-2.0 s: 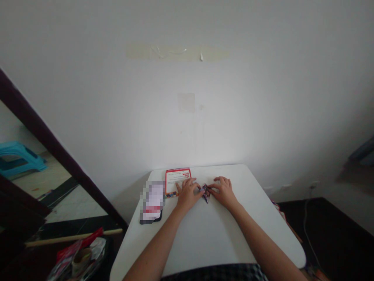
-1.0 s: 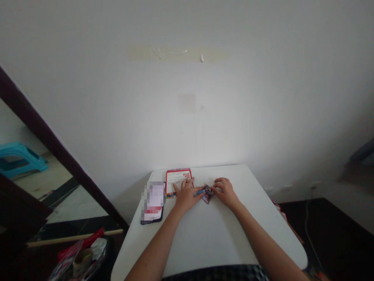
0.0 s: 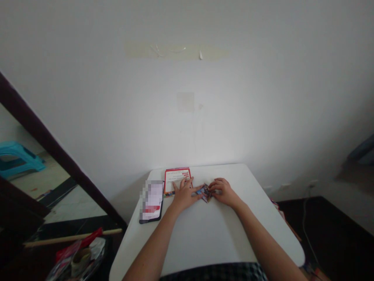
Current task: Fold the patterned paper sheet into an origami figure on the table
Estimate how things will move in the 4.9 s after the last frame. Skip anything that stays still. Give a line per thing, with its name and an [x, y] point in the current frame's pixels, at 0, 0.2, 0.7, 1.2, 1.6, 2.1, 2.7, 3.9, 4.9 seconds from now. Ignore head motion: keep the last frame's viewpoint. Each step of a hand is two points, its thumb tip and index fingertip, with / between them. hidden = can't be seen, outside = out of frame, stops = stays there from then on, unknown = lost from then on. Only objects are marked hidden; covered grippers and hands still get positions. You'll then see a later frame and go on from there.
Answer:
right hand: [213, 194]/[209, 192] [212, 195]/[209, 193] [211, 195]/[209, 194] [210, 192]/[209, 193] [211, 190]/[209, 190] [212, 188]/[210, 188] [212, 186]/[211, 186] [213, 191]/[210, 187] [212, 186]/[210, 185]

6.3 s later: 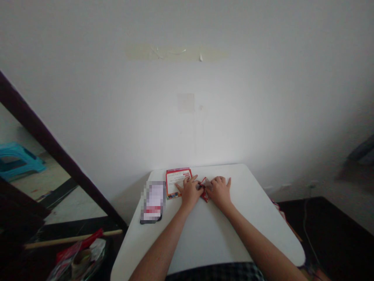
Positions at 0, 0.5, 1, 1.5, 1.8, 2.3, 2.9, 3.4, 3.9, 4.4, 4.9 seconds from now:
left hand: [202, 188]/[201, 186] [200, 188]/[201, 187] [200, 189]/[200, 188] [200, 189]/[200, 189] [200, 189]/[200, 189] [206, 197]/[201, 188] stops

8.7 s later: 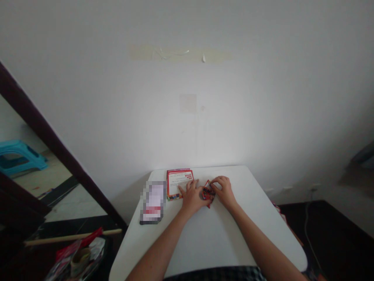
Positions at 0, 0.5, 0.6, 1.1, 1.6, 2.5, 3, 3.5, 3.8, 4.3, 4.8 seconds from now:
left hand: [212, 201]/[205, 192] [212, 202]/[206, 191] [211, 202]/[206, 191] [213, 203]/[207, 192] [213, 204]/[207, 192] [213, 204]/[208, 191] [210, 197]/[203, 189] [209, 198]/[203, 189] [208, 195]/[202, 186] [200, 193]/[202, 189] [202, 192]/[201, 190]

